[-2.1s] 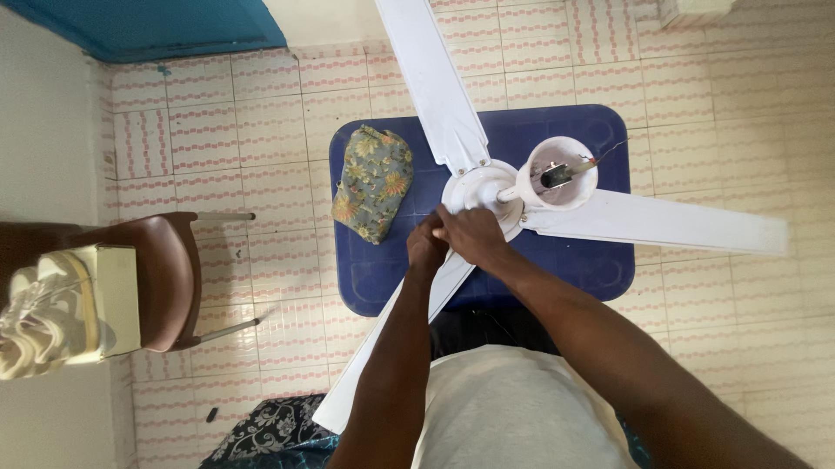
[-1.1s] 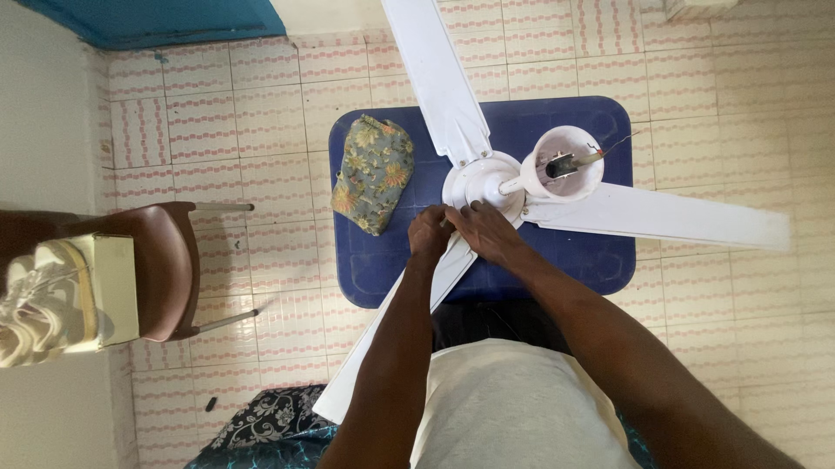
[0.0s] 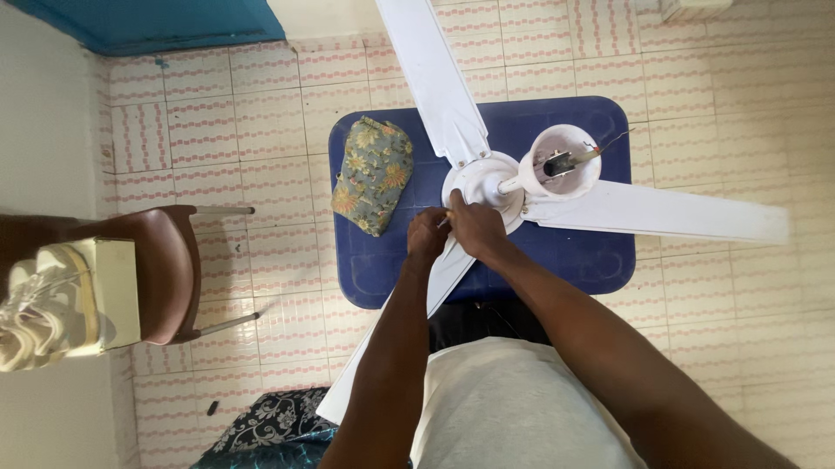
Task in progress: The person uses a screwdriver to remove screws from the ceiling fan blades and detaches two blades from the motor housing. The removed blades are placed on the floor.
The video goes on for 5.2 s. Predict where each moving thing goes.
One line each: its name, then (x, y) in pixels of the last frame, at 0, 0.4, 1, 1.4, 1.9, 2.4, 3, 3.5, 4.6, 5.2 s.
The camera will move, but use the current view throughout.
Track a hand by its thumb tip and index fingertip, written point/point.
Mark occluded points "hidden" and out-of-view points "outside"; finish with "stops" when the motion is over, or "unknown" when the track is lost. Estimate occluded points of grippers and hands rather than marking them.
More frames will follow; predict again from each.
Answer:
white fan blade: (378, 326) (420, 295) (373, 343) (371, 338) (367, 336) (369, 334) (370, 325) (372, 320) (419, 301) (417, 306)
white ceiling fan: (487, 189) (487, 189) (487, 189) (479, 193) (479, 191) (481, 189) (479, 189) (475, 193) stops
yellow and black screwdriver: (449, 215) (449, 220) (449, 220) (452, 224) (458, 223) (456, 221) (462, 218) (472, 231) (464, 260) (469, 251)
left hand: (451, 223)/(450, 213) (438, 224)/(425, 217) (428, 236)/(423, 260) (431, 240)/(425, 257) (432, 238)/(425, 258) (432, 237)/(423, 262) (429, 236)/(421, 261) (431, 236)/(425, 223) (442, 235)/(445, 233) (445, 231)/(449, 231)
right hand: (446, 216)/(456, 209) (463, 222)/(458, 215) (454, 222)/(451, 211) (452, 221)/(449, 207) (454, 229)/(452, 207) (458, 225)/(454, 214) (463, 219)/(462, 212) (477, 234)/(482, 226) (455, 260)/(455, 262) (458, 252)/(456, 258)

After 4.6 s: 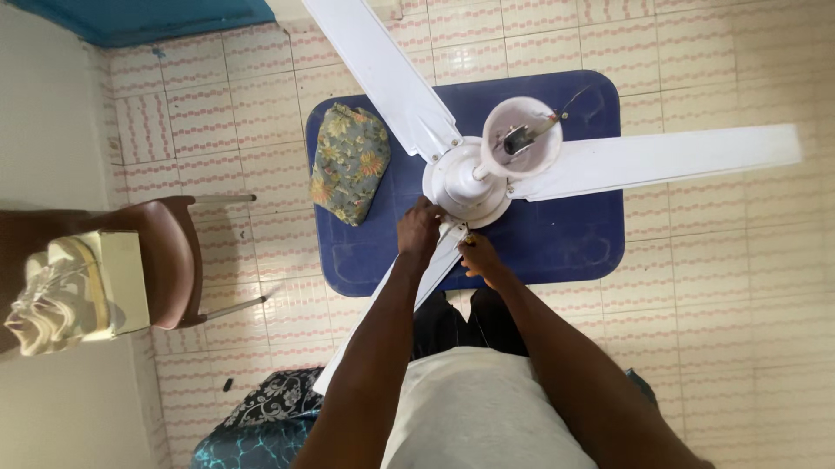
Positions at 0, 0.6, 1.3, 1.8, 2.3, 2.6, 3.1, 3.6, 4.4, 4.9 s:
left hand: (440, 219)/(443, 217) (443, 215)/(448, 215) (446, 214)/(448, 211) (449, 211)/(448, 209) (449, 213)/(448, 210) (453, 213)/(443, 210) (451, 213)/(443, 210) (452, 214)/(438, 212) (446, 206)/(435, 207) (441, 189)/(436, 189)

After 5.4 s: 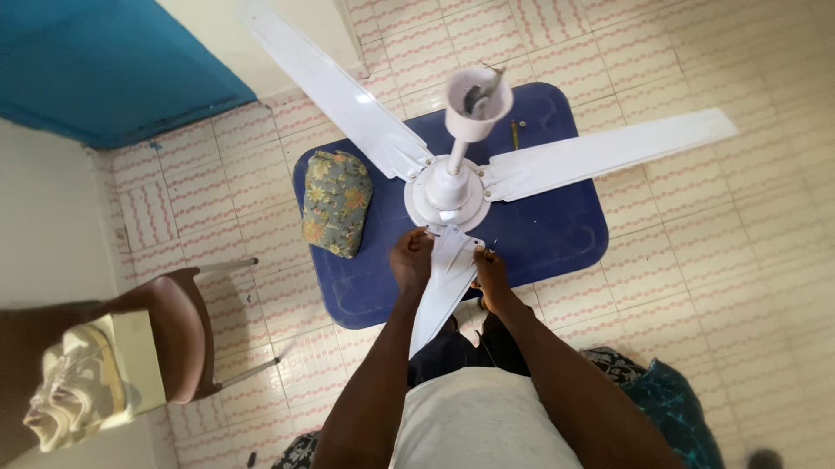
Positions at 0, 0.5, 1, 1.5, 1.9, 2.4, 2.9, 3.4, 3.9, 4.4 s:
white fan blade: (425, 323) (472, 320) (564, 282) (549, 240) (542, 223) (520, 231) (498, 268) (556, 269) (739, 257) outside
yellow and black screwdriver: (489, 254) (541, 250) (595, 224) (590, 220) (591, 218) (595, 221) (597, 225) (658, 249) (830, 299) outside
left hand: (430, 234)/(425, 231) (497, 219)/(489, 216) (540, 148)/(533, 148) (528, 113)/(529, 116) (524, 116)/(528, 120) (519, 112)/(521, 112) (561, 274)/(561, 276) (458, 303)/(466, 290) (600, 240)/(603, 243) outside
right hand: (476, 247)/(471, 260) (531, 238)/(523, 248) (583, 213)/(576, 230) (579, 209)/(570, 223) (582, 206)/(572, 219) (587, 208)/(577, 219) (590, 212)/(579, 220) (658, 235)/(635, 234) (824, 288)/(834, 292) outside

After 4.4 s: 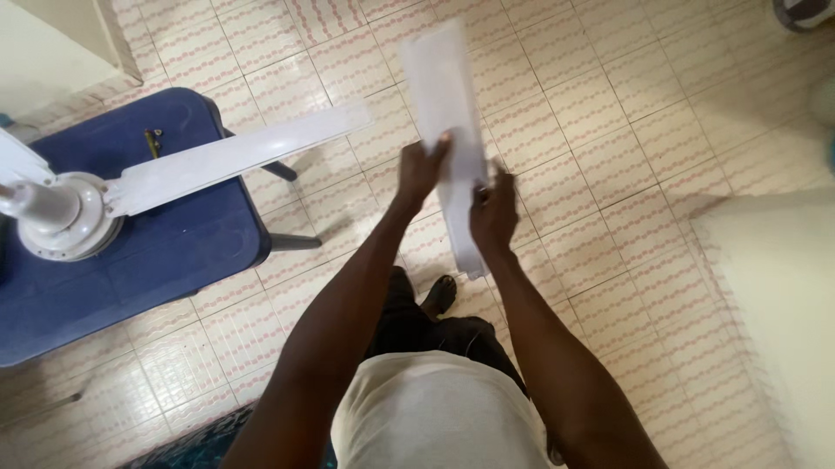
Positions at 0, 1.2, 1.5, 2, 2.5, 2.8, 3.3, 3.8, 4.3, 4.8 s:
white fan blade: (447, 143) (482, 88) (456, 117) (439, 143) (434, 137) stops
yellow and black screwdriver: (485, 190) (515, 148) (495, 160) (476, 171) (474, 171) (442, 144) (394, 158) (302, 156) (228, 143) (220, 139)
left hand: (447, 135)/(443, 165) (429, 166)/(434, 168) (422, 179)/(427, 181) (413, 196)/(415, 198) (432, 183)/(435, 185) (410, 161)/(419, 159) (374, 178)/(379, 175) (278, 166)/(286, 169) (212, 153)/(205, 155) (212, 161)/(215, 163)
right hand: (478, 180)/(492, 162) (503, 144)/(500, 147) (486, 160)/(484, 165) (468, 173)/(464, 177) (464, 178)/(464, 181) (436, 139)/(441, 155) (385, 157)/(390, 175) (289, 166)/(297, 174) (221, 145)/(220, 150) (215, 146)/(208, 139)

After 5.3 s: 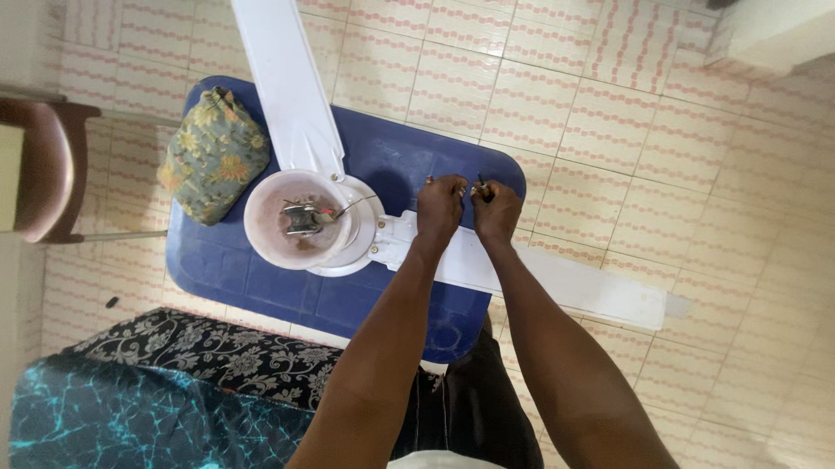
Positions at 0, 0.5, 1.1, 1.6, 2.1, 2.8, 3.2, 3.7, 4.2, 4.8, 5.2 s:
yellow and black screwdriver: (484, 190) (482, 194) (483, 242) (455, 294) (427, 345) (389, 423) (364, 393) (302, 382) (292, 373) (334, 383) (364, 370)
small silver screw: (461, 193) (466, 191) (467, 213) stops
left hand: (458, 188)/(464, 183) (463, 193)/(465, 184) (481, 222)/(482, 219) (447, 282)/(451, 293) (412, 316)/(422, 318) (363, 351)/(376, 354) (353, 356)/(365, 360) (301, 327)/(312, 335) (277, 333)/(292, 339) (283, 310)/(293, 319) (348, 359)/(350, 363)
right hand: (475, 191)/(478, 189) (472, 197)/(479, 190) (481, 237)/(477, 242) (444, 311)/(445, 311) (435, 349)/(422, 344) (394, 415)/(378, 414) (362, 370)/(361, 380) (299, 367)/(293, 372) (286, 360)/(286, 369) (338, 357)/(325, 369) (364, 354)/(366, 353)

